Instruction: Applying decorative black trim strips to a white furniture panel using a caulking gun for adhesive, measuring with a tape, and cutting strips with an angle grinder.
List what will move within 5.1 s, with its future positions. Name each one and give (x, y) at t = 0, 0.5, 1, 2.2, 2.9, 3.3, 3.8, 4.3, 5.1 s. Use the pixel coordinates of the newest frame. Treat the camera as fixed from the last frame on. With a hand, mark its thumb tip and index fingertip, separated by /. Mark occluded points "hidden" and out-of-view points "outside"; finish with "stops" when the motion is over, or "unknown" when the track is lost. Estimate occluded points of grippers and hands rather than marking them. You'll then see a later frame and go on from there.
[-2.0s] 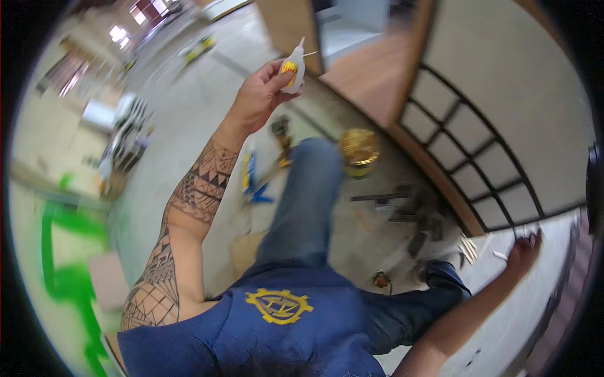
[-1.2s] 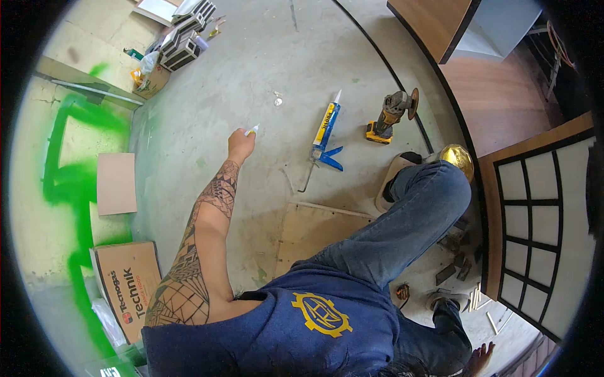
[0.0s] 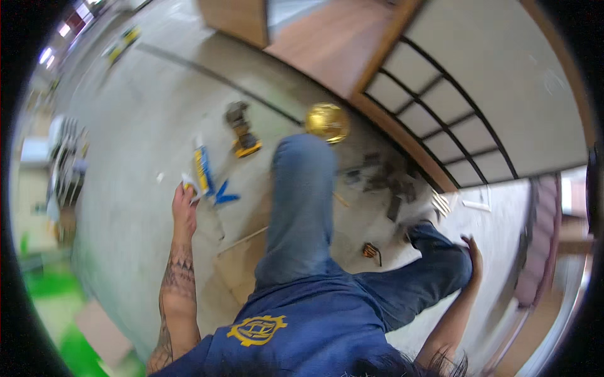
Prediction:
small white glue bottle: (190, 186) (304, 84) (368, 229) (361, 239) stops
short black trim strip: (357, 170) (357, 170) (357, 170) (357, 170) (357, 170) (363, 173) (430, 198) (454, 198) (436, 214)
left hand: (190, 187)/(188, 178) (302, 107)/(303, 67) (363, 235)/(369, 228) (330, 226)/(333, 220) (332, 194)/(327, 185) (334, 190)/(338, 190) (380, 211)/(382, 211) (466, 203)/(475, 192) (412, 176)/(412, 173)
right hand: (472, 237)/(461, 236) (467, 239)/(462, 238) (476, 204)/(473, 202) (504, 221)/(498, 214) (491, 213)/(485, 209) (474, 200)/(468, 198) (455, 193)/(449, 181) (443, 205)/(445, 192) (423, 198)/(435, 179)

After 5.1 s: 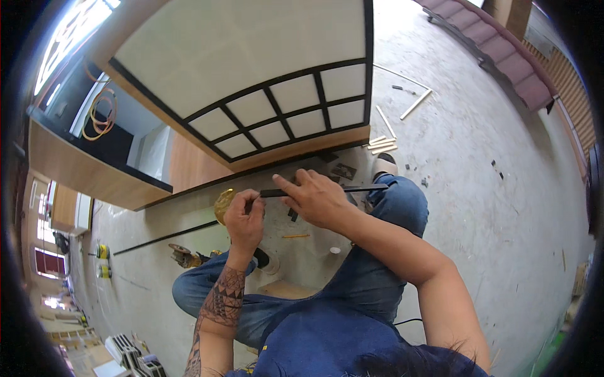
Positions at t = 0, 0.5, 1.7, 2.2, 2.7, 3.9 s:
short black trim strip: (321, 190) (328, 195) (233, 198) (233, 198) (233, 198) (232, 212)
yellow pencil: (295, 237) (295, 237) (295, 237) (302, 236) (318, 239) (198, 206)
orange and black tape measure: (356, 245) (356, 245) (356, 245) (363, 241) hidden (216, 203)
left hand: (261, 199)/(259, 197) (262, 214)/(263, 205) (223, 245)/(225, 250) (305, 258)/(301, 252) (309, 250)/(301, 257) (223, 211)/(226, 214)
right hand: (284, 201)/(279, 178) (290, 207)/(278, 191) (389, 247)/(390, 238) (365, 258)/(359, 244) (465, 252)/(462, 247) (231, 207)/(230, 196)

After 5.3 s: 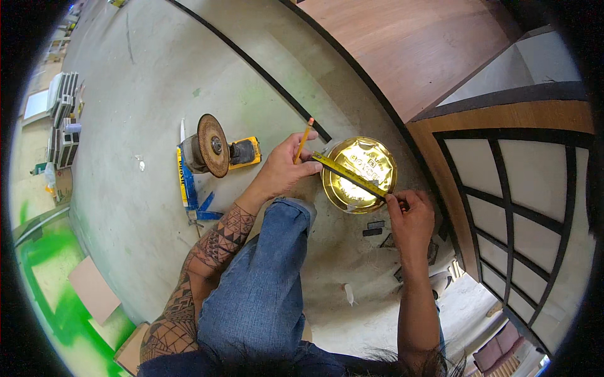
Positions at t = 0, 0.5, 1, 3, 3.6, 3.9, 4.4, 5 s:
short black trim strip: (347, 180) (350, 180) (353, 180) (389, 188) stops
yellow pencil: (303, 141) (295, 138) (297, 141) (334, 181) (330, 180) (331, 180) (329, 176) (280, 180)
orange and black tape measure: (400, 204) (395, 202) (393, 201) (388, 193) (387, 192) (388, 193) (387, 192) (401, 235)
left hand: (321, 168)/(316, 139) (314, 164)/(311, 139) (313, 164)/(308, 140) (353, 185)/(351, 181) (350, 186)/(349, 180) (348, 187)/(349, 182) (348, 184)/(348, 179) (298, 195)/(301, 186)
right hand: (391, 198)/(397, 201) (384, 197)/(392, 199) (382, 198)/(390, 199) (375, 191)/(383, 189) (376, 191)/(383, 191) (376, 190)/(384, 190) (375, 191)/(384, 190) (385, 228)/(393, 222)

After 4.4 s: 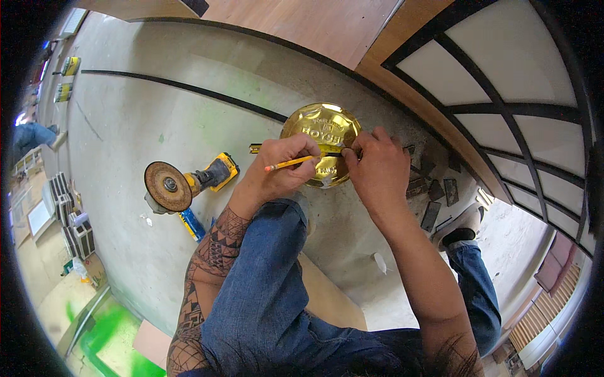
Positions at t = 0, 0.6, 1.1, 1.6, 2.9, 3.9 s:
short black trim strip: (327, 154) (327, 154) (327, 154) (327, 154) (293, 114) (304, 145)
yellow pencil: (290, 163) (232, 192) hidden hidden (279, 124) (228, 156)
orange and black tape measure: (359, 152) (390, 194) (362, 224) (353, 222) (360, 225) (373, 169)
left hand: (314, 162)/(313, 156) (259, 198)/(260, 187) (323, 208)/(324, 200) (324, 200)/(320, 194) (305, 131)/(292, 125) (246, 149)/(240, 142)
right hand: (350, 155)/(360, 150) (375, 190)/(382, 180) (377, 225)/(377, 228) (372, 215)/(369, 219) (364, 196)/(350, 202) (360, 164)/(371, 169)

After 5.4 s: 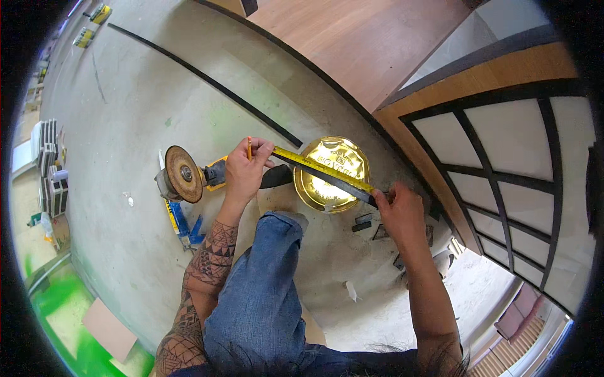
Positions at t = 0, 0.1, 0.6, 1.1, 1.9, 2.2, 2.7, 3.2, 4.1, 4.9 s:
short black trim strip: (321, 175) (321, 176) (327, 179) (327, 183) (328, 184) (323, 181) (323, 181) (323, 181) (295, 147) (288, 143)
yellow pencil: (249, 149) (249, 148) (252, 149) (255, 149) (256, 148) (246, 151) (239, 208) (253, 209) stops
orange and black tape measure: (388, 197) (388, 197) (391, 200) (388, 206) (389, 205) (395, 205) (350, 274) (338, 260) stops
yellow cordless angle grinder: (193, 176) (193, 176) (193, 176) (193, 176) (193, 176) (193, 176) (193, 176) (193, 176) (215, 164) (246, 169)
left hand: (270, 143)/(268, 145) (270, 143)/(267, 147) (269, 145)/(267, 148) (271, 145)/(268, 148) (271, 144)/(269, 148) (253, 147)/(254, 146) (242, 210)/(239, 211) (226, 196)/(201, 191) (237, 196)/(214, 164) (248, 203)/(236, 162)
right hand: (378, 194)/(392, 197) (377, 194)/(392, 198) (377, 196)/(389, 203) (375, 201)/(386, 208) (375, 201)/(388, 208) (379, 201)/(390, 208) (353, 252)/(354, 261) (374, 234)/(396, 227) (310, 162)/(317, 152) (309, 160)/(315, 151)

